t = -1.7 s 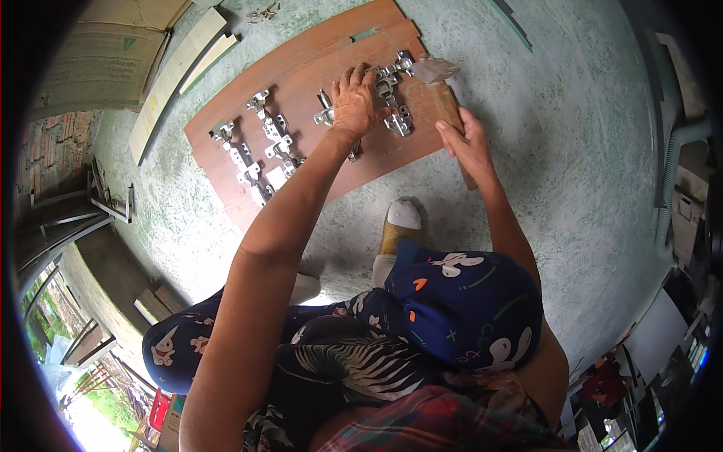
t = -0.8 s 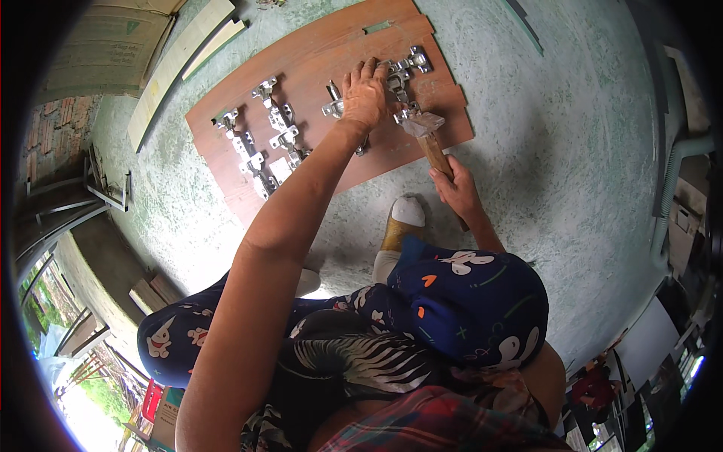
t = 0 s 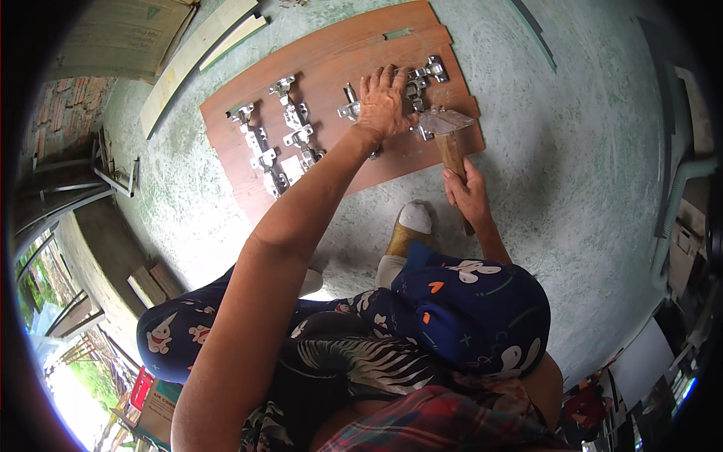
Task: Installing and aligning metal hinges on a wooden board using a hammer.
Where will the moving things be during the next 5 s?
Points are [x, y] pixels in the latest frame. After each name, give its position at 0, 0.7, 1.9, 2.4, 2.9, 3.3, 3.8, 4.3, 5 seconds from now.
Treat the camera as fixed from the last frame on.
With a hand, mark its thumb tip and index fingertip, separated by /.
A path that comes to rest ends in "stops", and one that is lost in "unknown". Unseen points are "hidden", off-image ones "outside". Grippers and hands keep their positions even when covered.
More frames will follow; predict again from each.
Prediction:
wooden-handled hammer: [451, 153] [408, 143] [395, 146] [393, 149] [393, 151] stops
silver cabinet hinge: [289, 103] [289, 103] [289, 103] [289, 103] [289, 103] [289, 103] [287, 93] [297, 89] [312, 103]
left hand: [411, 116]/[403, 68] [373, 152]/[340, 105] [320, 157]/[292, 153] [320, 161]/[300, 153] [317, 156]/[296, 147] [315, 150]/[295, 143] [294, 119]/[280, 118] [288, 107]/[283, 102] [293, 114]/[291, 104]
right hand: [444, 171]/[446, 172] [406, 164]/[412, 163] [396, 171]/[402, 165] [396, 174]/[403, 165] [396, 175]/[404, 165] [394, 178]/[402, 166] [396, 178]/[403, 167] [402, 179]/[407, 168] unknown

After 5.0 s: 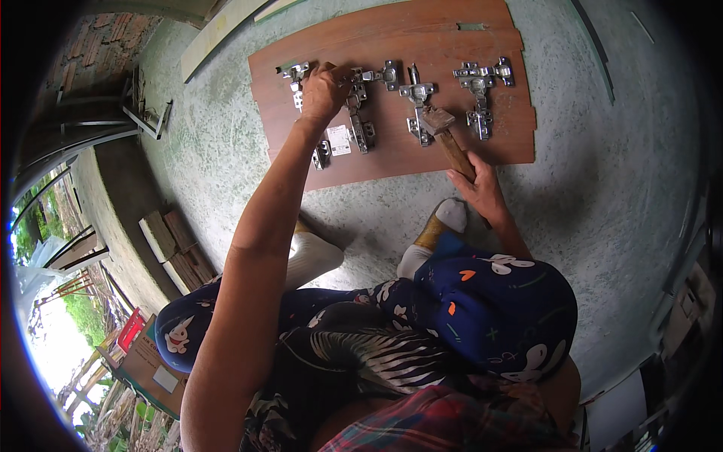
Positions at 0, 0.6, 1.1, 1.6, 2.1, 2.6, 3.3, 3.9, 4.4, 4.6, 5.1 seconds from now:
wooden-handled hammer: [449, 147] [448, 147] [453, 143] [449, 145] [448, 146] [518, 130] [547, 154] stops
left hand: [348, 83]/[348, 72] [350, 94]/[349, 70] [310, 110]/[301, 92] [294, 122]/[288, 114] [307, 124]/[294, 109] [299, 121]/[286, 108] [342, 108]/[323, 82] [360, 104]/[353, 73] [361, 102]/[345, 73] [359, 115]/[333, 91] [367, 124]/[346, 115]

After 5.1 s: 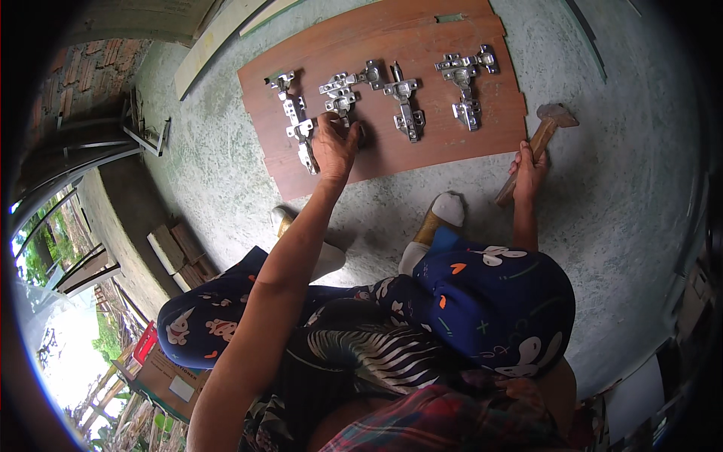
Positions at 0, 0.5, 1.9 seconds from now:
left hand: [357, 125]/[336, 119] [357, 124]/[338, 119] [311, 93]/[293, 81]

